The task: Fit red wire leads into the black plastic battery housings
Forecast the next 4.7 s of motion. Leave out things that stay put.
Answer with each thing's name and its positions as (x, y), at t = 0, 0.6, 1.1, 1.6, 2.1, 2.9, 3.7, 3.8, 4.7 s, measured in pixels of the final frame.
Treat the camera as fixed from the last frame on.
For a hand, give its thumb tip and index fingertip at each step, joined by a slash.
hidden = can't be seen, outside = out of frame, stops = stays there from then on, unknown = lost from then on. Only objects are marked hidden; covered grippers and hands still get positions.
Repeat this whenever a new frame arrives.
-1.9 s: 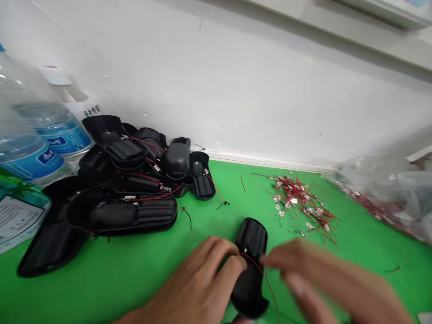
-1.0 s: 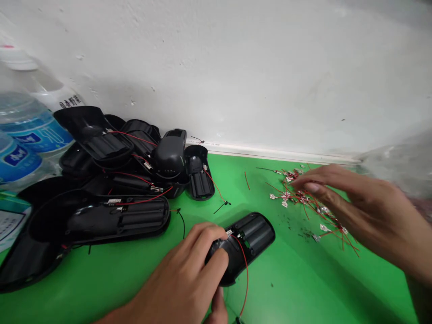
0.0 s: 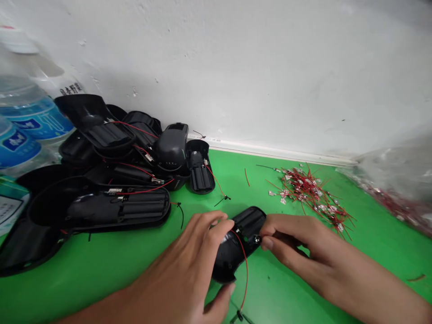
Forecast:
left hand: (216, 267)/(233, 226) (211, 265)/(232, 225) (235, 267)/(242, 225) (223, 263)/(229, 239) (229, 272)/(236, 242) (219, 267)/(227, 232) (227, 271)/(228, 231) (227, 272)/(228, 232) (228, 266)/(227, 237)
right hand: (264, 239)/(264, 258) (262, 240)/(262, 261) (263, 240)/(260, 264) (256, 246)/(257, 265) (270, 250)/(256, 268) (257, 239)/(248, 244) (262, 239)/(250, 241) (262, 240)/(248, 239) (262, 245)/(249, 242)

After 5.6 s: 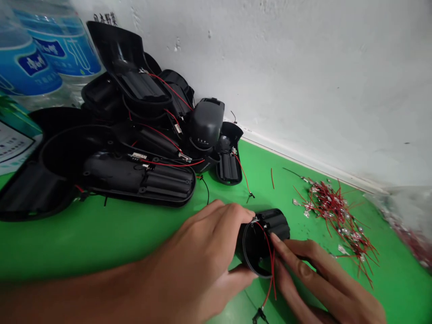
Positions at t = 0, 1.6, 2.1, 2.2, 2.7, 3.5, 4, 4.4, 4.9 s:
black plastic battery housing: (229, 155) (229, 155) (249, 231) (255, 268) (262, 260) (254, 274) (272, 290) (271, 302) (274, 292)
red wire lead with metal contact: hidden hidden hidden hidden hidden (315, 235) (296, 256) (276, 275) (286, 245)
left hand: (228, 259)/(252, 230) outside (262, 301)/(268, 292) (259, 298)/(272, 292) (239, 284)/(267, 284) (243, 286)/(251, 248) (241, 273)/(271, 249) (264, 283)/(267, 249) (226, 281)/(272, 253)

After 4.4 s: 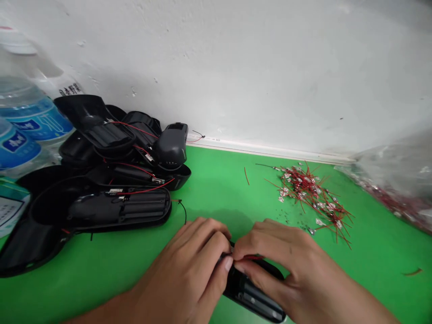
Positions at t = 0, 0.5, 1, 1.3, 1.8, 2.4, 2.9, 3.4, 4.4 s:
black plastic battery housing: (247, 283) (251, 276) (230, 243) (231, 247) (232, 251) (231, 246) (231, 248) (231, 247) (227, 238)
red wire lead with metal contact: (242, 258) (247, 232) (251, 236) (248, 242) (247, 244) (245, 238) hidden hidden (243, 232)
left hand: (238, 269)/(239, 240) (215, 280)/(240, 242) (218, 248)/(229, 218) (220, 252)/(230, 219) (222, 259)/(233, 224) (226, 258)/(229, 215) (226, 260)/(230, 219) (227, 257)/(229, 218) (224, 246)/(225, 209)
right hand: (236, 259)/(237, 267) (256, 232)/(264, 263) (259, 242)/(270, 264) (256, 250)/(269, 268) (258, 249)/(258, 271) (259, 241)/(255, 255) (259, 246)/(254, 252) (256, 244)/(252, 247) (250, 235)/(243, 235)

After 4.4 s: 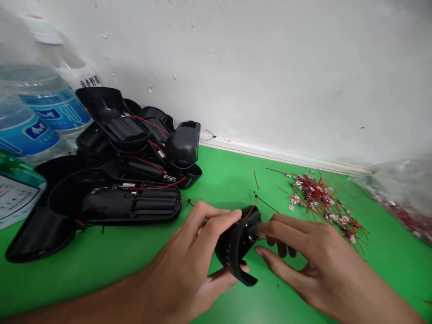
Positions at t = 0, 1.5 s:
black plastic battery housing: (238, 243) (235, 227)
red wire lead with metal contact: (255, 238) (249, 263)
left hand: (235, 252)/(240, 213) (222, 235)/(226, 207)
right hand: (263, 243)/(256, 242) (266, 255)/(273, 268)

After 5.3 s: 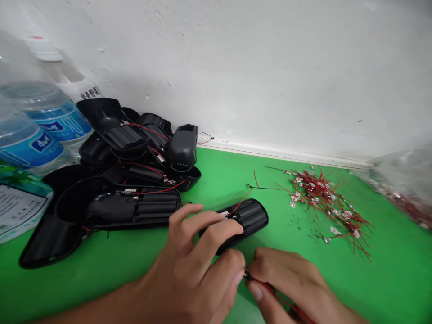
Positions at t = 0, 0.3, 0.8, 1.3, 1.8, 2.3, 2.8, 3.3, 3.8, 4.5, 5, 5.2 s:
black plastic battery housing: (234, 225) (235, 224) (240, 240) (244, 253) (248, 253) (249, 254) (233, 228) (234, 232) stops
red wire lead with metal contact: hidden (280, 233) (278, 242) (281, 251) (283, 263) (279, 257) (264, 220) (257, 226) (264, 228) (267, 242) (265, 244) (267, 246)
left hand: (223, 262)/(237, 264) (226, 238)/(228, 208) (230, 250)/(236, 214) (236, 260)/(246, 236) (244, 265)/(249, 241) (239, 267)/(249, 244) (231, 246)/(234, 212) (229, 248)/(233, 211) (232, 251)/(234, 213) (236, 258)/(234, 218) (236, 258)/(234, 216) (235, 253)/(233, 212)

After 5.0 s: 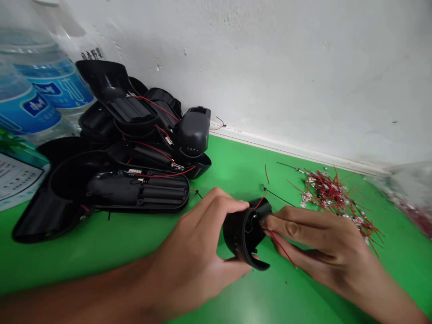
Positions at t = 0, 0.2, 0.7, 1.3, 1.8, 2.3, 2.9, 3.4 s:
black plastic battery housing: (247, 232) (246, 230) (248, 233) (245, 227) (245, 230) (245, 228) (239, 218) (239, 220)
red wire lead with metal contact: (279, 244) (281, 246) (284, 248) (281, 237) (280, 228) (281, 242) (269, 232) (248, 231)
left hand: (243, 253)/(250, 211) (242, 248)/(248, 207) (242, 253)/(250, 209) (241, 248)/(248, 208) (240, 251)/(248, 212) (239, 246)/(244, 209) (236, 237)/(238, 204) (234, 237)/(236, 205)
right hand: (274, 232)/(261, 233) (273, 232)/(259, 231) (274, 230)/(261, 224) (269, 225)/(261, 225) (268, 224)/(257, 225) (268, 227)/(256, 227) (263, 227)/(246, 214) (262, 233)/(247, 211)

